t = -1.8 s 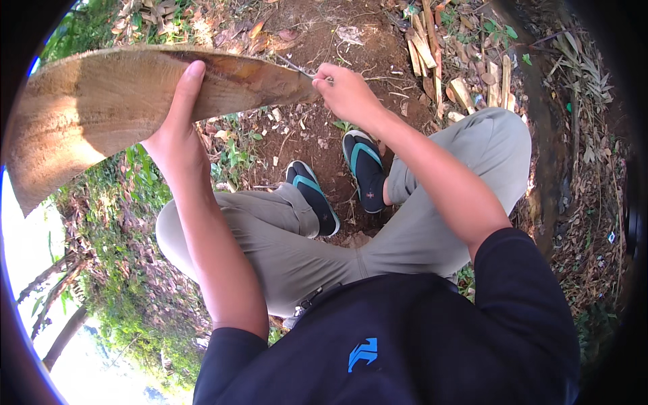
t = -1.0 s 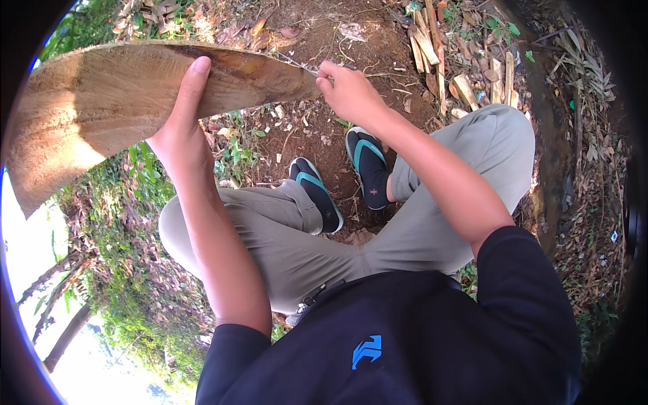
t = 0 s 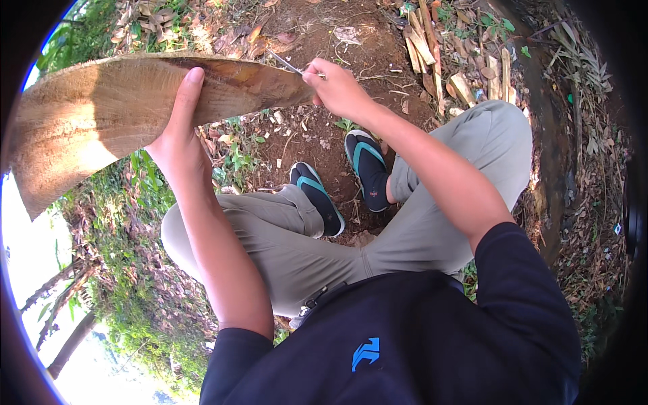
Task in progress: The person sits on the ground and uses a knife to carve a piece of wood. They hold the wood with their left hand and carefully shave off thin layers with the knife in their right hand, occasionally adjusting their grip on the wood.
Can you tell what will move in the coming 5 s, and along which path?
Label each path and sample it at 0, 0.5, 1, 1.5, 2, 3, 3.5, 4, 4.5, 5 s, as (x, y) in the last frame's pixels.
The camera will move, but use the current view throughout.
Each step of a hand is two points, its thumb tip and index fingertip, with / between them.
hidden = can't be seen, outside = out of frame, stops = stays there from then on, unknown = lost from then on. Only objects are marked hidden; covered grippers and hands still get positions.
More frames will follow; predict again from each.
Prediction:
notched wooden plank: (127, 103) (122, 100) (126, 102) (129, 96) (148, 93) (158, 85) (162, 83) (157, 87) (162, 86) (151, 88)
curved knife with wooden handle: (298, 71) (310, 75) (318, 80) (307, 80) (311, 73) (311, 75) (315, 83) (317, 84) (320, 85) (319, 79)
left hand: (201, 72)/(169, 69) (199, 67)/(168, 65) (197, 71)/(170, 68) (197, 72)/(177, 70) (201, 70)/(187, 67) (200, 69)/(193, 67) (197, 70)/(184, 66) (197, 70)/(190, 67) stops
right hand: (309, 76)/(314, 81) (320, 86)/(329, 85) (341, 95)/(346, 90) (326, 89)/(333, 87) (330, 86)/(339, 83) (328, 84)/(335, 86) (328, 99)/(337, 93) (329, 88)/(325, 101) (327, 93)/(340, 94) (331, 81)/(332, 89)

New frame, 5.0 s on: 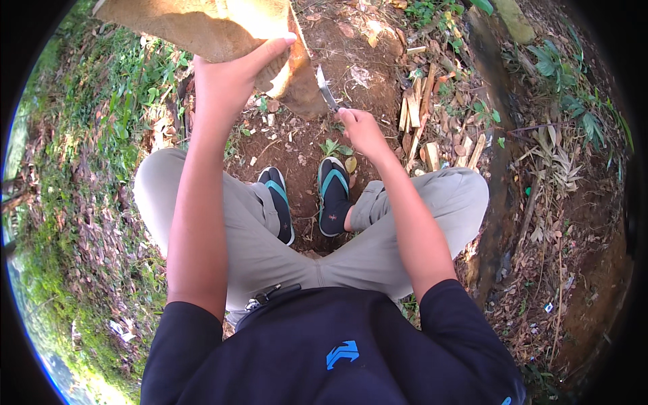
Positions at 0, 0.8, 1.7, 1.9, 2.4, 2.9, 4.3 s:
notched wooden plank: (231, 25) (215, 26) (208, 22) (202, 18) (204, 13) (200, 15) (198, 17)
curved knife with wooden handle: (331, 101) (331, 101) (340, 80) (328, 108) (336, 86) (325, 107) (325, 110)
left hand: (290, 43)/(271, 31) (281, 45)/(263, 33) (277, 40)/(252, 23) (279, 40)/(252, 21) (279, 35)/(251, 19) (276, 36)/(242, 14) (272, 36)/(245, 16)
right hand: (342, 107)/(337, 114) (344, 107)/(342, 115) (344, 95)/(345, 101) (333, 120)/(339, 126) (339, 99)/(342, 99) (335, 116)/(326, 124) (334, 117)/(328, 124)

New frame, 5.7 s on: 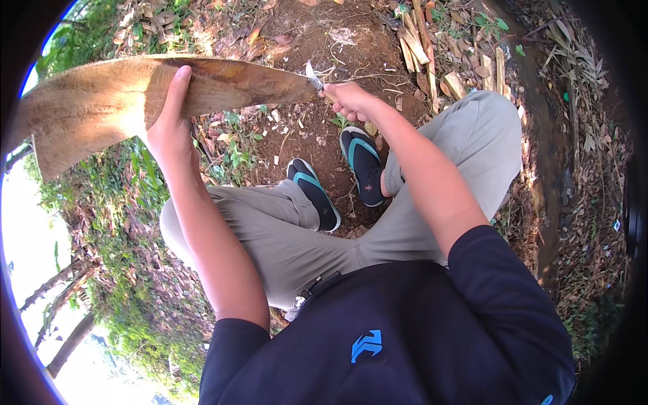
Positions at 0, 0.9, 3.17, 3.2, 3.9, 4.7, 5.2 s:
notched wooden plank: (127, 97) (130, 90) hidden hidden (121, 113) (118, 106) (118, 107)
curved knife with wooden handle: (318, 85) (323, 62) hidden hidden hidden (297, 59) (298, 74)
right hand: (328, 86)/(325, 100) (328, 68)/(332, 72) unknown

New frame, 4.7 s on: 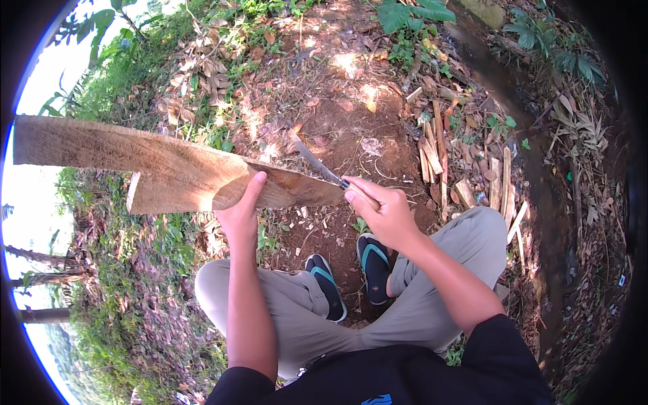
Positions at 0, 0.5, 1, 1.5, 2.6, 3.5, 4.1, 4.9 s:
notched wooden plank: (190, 174) (189, 174) (188, 179) (184, 188) (179, 191) (177, 184) (179, 187) (172, 189)
curved knife with wooden handle: (337, 182) (335, 192) (347, 190) (336, 202) (338, 196) (333, 196) (328, 198) (322, 198)
left hand: (261, 174)/(247, 170) (259, 175)/(241, 167) (233, 179)/(221, 173) (221, 182)/(235, 182) (215, 187)/(215, 172) (211, 190)/(212, 180) (218, 184)/(217, 175) (204, 186)/(201, 171)
right hand: (351, 199)/(350, 185) (348, 202)/(355, 199) (348, 207)/(351, 213) (346, 227)/(349, 222) (346, 216)/(349, 207) (339, 204)/(343, 204) (338, 203)/(341, 204) (334, 205)/(336, 204)

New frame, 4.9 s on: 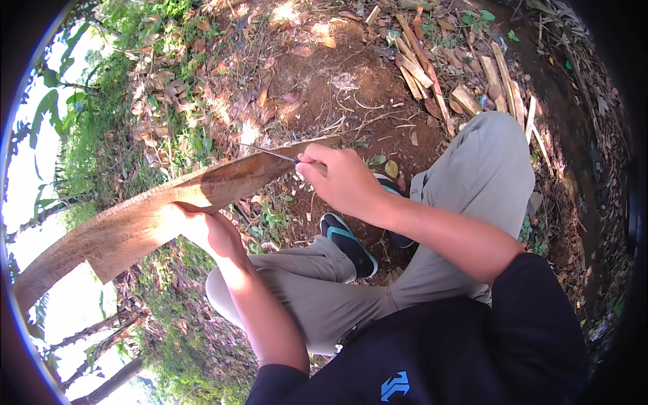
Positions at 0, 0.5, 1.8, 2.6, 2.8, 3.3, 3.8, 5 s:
notched wooden plank: (142, 223) (141, 218) (138, 219) (139, 218) (139, 216) (138, 217) (144, 211) (295, 152)
curved knife with wooden handle: (292, 160) (307, 150) (289, 156) (295, 157) (297, 156) (294, 155) (306, 150) (316, 127)
left hand: (165, 206)/(164, 190) (180, 198)/(173, 186) (164, 199)/(164, 184) (167, 202)/(175, 184) (164, 198)/(173, 185) (161, 200)/(167, 178) (160, 202)/(174, 176) (212, 160)/(207, 146)
right hand: (308, 163)/(311, 161) (313, 162)/(316, 160) (305, 158)/(307, 153) (308, 161)/(313, 161) (307, 164)/(311, 157) (305, 160)/(307, 156) (310, 160)/(312, 157) (321, 126)/(325, 129)

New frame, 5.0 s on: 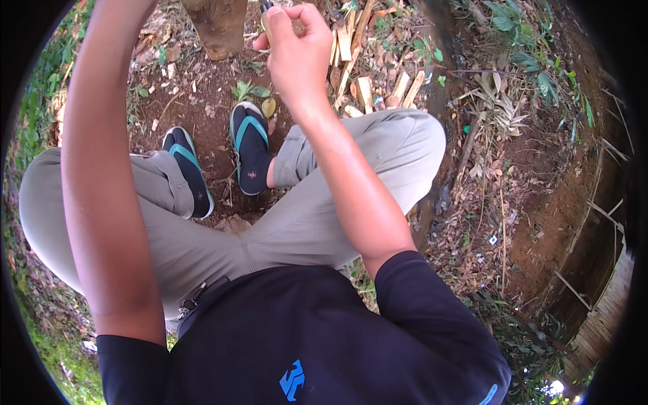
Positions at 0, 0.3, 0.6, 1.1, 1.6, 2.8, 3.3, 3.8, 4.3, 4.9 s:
notched wooden plank: (217, 22) (204, 52) (179, 49) (196, 40) (205, 12) outside hidden hidden hidden hidden
curved knife with wooden handle: (266, 10) (278, 35) (249, 31) (266, 22) (263, 14) (246, 15) (247, 11) (243, 14) (239, 15) (245, 23)
right hand: (274, 12)/(271, 19) (282, 16)/(275, 26) (254, 25)/(255, 31) (272, 14)/(271, 22) (273, 18)/(273, 25) (255, 28)/(256, 31) (251, 27)/(257, 28) (251, 32)/(257, 28) (248, 35)/(256, 27) (250, 42)/(256, 35)

